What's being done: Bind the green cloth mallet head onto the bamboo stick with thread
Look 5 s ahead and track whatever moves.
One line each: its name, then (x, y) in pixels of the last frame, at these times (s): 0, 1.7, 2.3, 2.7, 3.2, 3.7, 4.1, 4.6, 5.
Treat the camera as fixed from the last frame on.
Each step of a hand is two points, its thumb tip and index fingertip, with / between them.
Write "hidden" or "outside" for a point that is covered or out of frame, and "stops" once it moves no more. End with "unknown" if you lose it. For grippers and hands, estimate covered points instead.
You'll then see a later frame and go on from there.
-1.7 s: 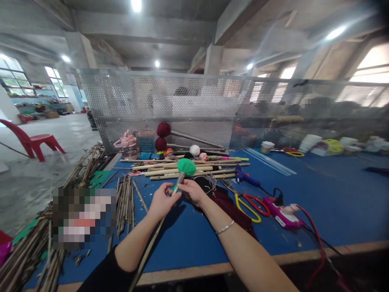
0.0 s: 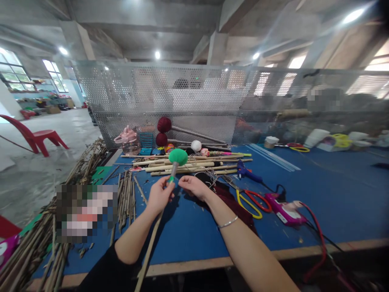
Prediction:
bamboo mallet with green cloth head: (171, 181) (163, 175) (162, 174) (161, 174) (171, 181) (177, 183) (175, 185) (177, 185) (175, 182)
grey thread bundle: (205, 179) (187, 197) (193, 180) (200, 200) (206, 185) stops
left hand: (175, 183)/(173, 178) (166, 178)/(166, 172) (166, 177)/(165, 173) (166, 177)/(165, 173) (176, 183)/(175, 178) (179, 183)/(179, 185) (180, 188)/(174, 192) (179, 184)/(180, 191) (180, 185)/(176, 188)
right hand: (178, 184)/(180, 186) (182, 173)/(179, 175) (192, 171)/(190, 177) (218, 166)/(215, 165) (177, 178)/(178, 182) (181, 178)/(179, 180) (176, 179)/(178, 183) stops

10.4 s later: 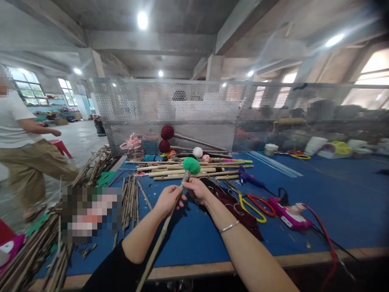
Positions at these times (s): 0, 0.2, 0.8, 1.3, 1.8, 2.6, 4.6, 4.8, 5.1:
bamboo mallet with green cloth head: (182, 186) (181, 187) (181, 188) (181, 183) (180, 185) (182, 184) (158, 186) (160, 187) (165, 184)
grey thread bundle: (211, 187) (211, 187) (211, 187) (212, 188) (210, 187) (211, 188) hidden (180, 179) (180, 179)
left hand: (185, 187)/(183, 192) (184, 190)/(179, 192) (184, 191)/(179, 191) (185, 185)/(182, 189) (184, 187)/(180, 191) (186, 186)/(180, 191) (160, 178)/(163, 180) (162, 178)/(165, 180) (167, 177)/(170, 180)

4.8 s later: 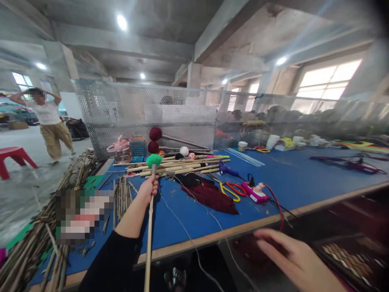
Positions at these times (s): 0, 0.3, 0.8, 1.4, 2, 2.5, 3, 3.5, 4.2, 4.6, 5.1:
bamboo mallet with green cloth head: (153, 183) (157, 180) (154, 178) (161, 177) (168, 179) (170, 184) (138, 191) (161, 201) (179, 203) (173, 193) (174, 167)
grey thread bundle: (170, 174) (170, 174) (171, 163) (205, 167) (292, 210) (270, 210) (235, 188) (211, 173) (187, 217) (219, 216) (198, 199)
left hand: (155, 174)/(157, 177) (159, 173)/(162, 176) (156, 169)/(159, 171) (165, 170)/(165, 176) (173, 176)/(172, 182) (173, 188)/(172, 192) (145, 190)/(143, 198) (165, 201)/(164, 206) (185, 202)/(186, 210) (178, 193)/(178, 201) (178, 164)/(178, 168)
right hand: (256, 243)/(254, 240) (186, 188)/(187, 192) (169, 165)/(170, 166) (206, 165)/(208, 164) (295, 206)/(283, 205) (268, 208)/(260, 213) unknown

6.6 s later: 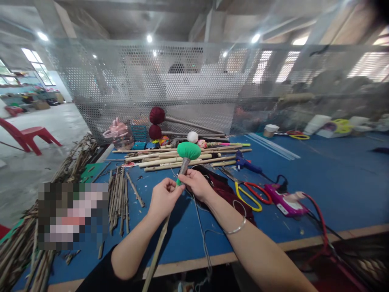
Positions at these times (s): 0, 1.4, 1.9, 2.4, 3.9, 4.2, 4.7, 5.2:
grey thread bundle: (202, 230) (204, 230) (203, 227) (203, 227) (199, 220) stops

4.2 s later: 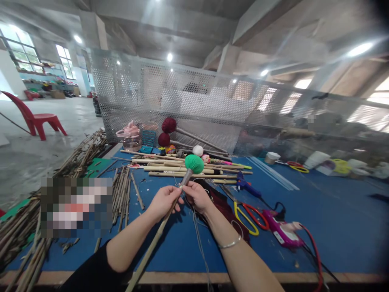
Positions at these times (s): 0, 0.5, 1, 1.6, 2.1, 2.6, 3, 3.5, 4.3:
left hand: (183, 188)/(181, 194) (185, 188)/(183, 199) (184, 192)/(179, 199) (184, 191)/(180, 198) (184, 199)/(177, 201) (185, 195)/(181, 200) (184, 190)/(181, 199) (184, 192)/(178, 199) (185, 194)/(181, 201)

